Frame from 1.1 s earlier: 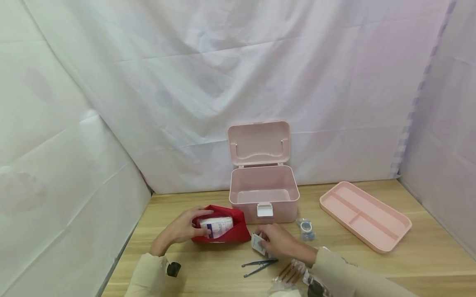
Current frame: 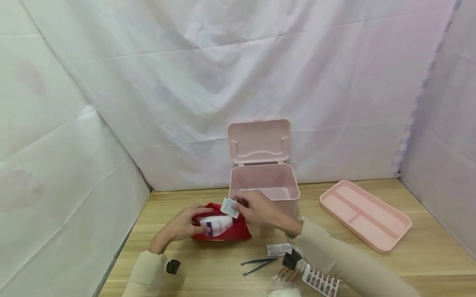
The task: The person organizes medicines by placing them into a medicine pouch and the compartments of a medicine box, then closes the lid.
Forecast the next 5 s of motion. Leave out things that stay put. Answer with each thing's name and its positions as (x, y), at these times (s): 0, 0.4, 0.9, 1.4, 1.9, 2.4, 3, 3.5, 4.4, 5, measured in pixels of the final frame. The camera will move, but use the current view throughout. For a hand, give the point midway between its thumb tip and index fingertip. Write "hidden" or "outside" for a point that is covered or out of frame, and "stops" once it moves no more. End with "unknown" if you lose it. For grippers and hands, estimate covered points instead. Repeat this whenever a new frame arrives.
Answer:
small square wipe packet: (231, 208) (222, 204) (214, 210) (211, 218) (208, 224) hidden hidden hidden hidden hidden
right hand: (231, 208) (220, 201) (211, 207) (207, 216) (207, 226) (211, 233) (212, 229) (228, 222) (277, 229) (285, 246)

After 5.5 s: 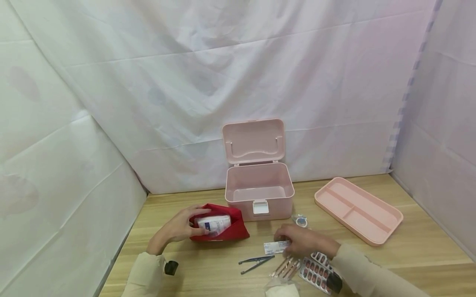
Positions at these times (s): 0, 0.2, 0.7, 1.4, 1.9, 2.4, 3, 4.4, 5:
white wrapped bandage strip: (277, 247) (276, 247) (277, 247) (278, 238) (262, 233) (233, 217) (212, 218) (208, 220) hidden
right hand: (279, 250) (280, 250) (282, 250) (281, 244) (264, 237) (235, 222) (214, 223) (217, 224) (205, 237)

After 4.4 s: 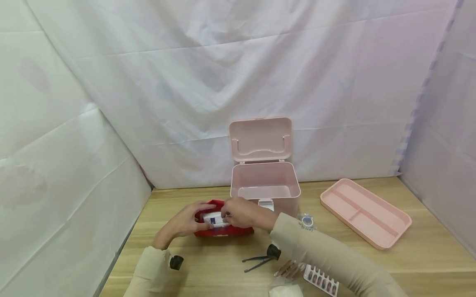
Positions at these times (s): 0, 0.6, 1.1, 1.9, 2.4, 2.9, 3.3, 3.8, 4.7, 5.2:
left hand: (214, 218) (213, 218) (196, 218) (198, 218) (198, 218) (199, 219) (198, 220) (200, 223) (202, 224) (203, 226)
right hand: (222, 222) (210, 234) (210, 233) (194, 219) (195, 220) (197, 219) (201, 224) (206, 227) (214, 229) (216, 228)

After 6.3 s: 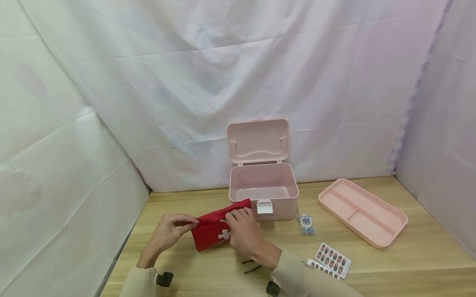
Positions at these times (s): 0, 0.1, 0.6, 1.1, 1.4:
left hand: (195, 228) (193, 227) (183, 228) (183, 220) (192, 209)
right hand: (229, 227) (232, 225) (247, 224) (250, 213) (257, 199)

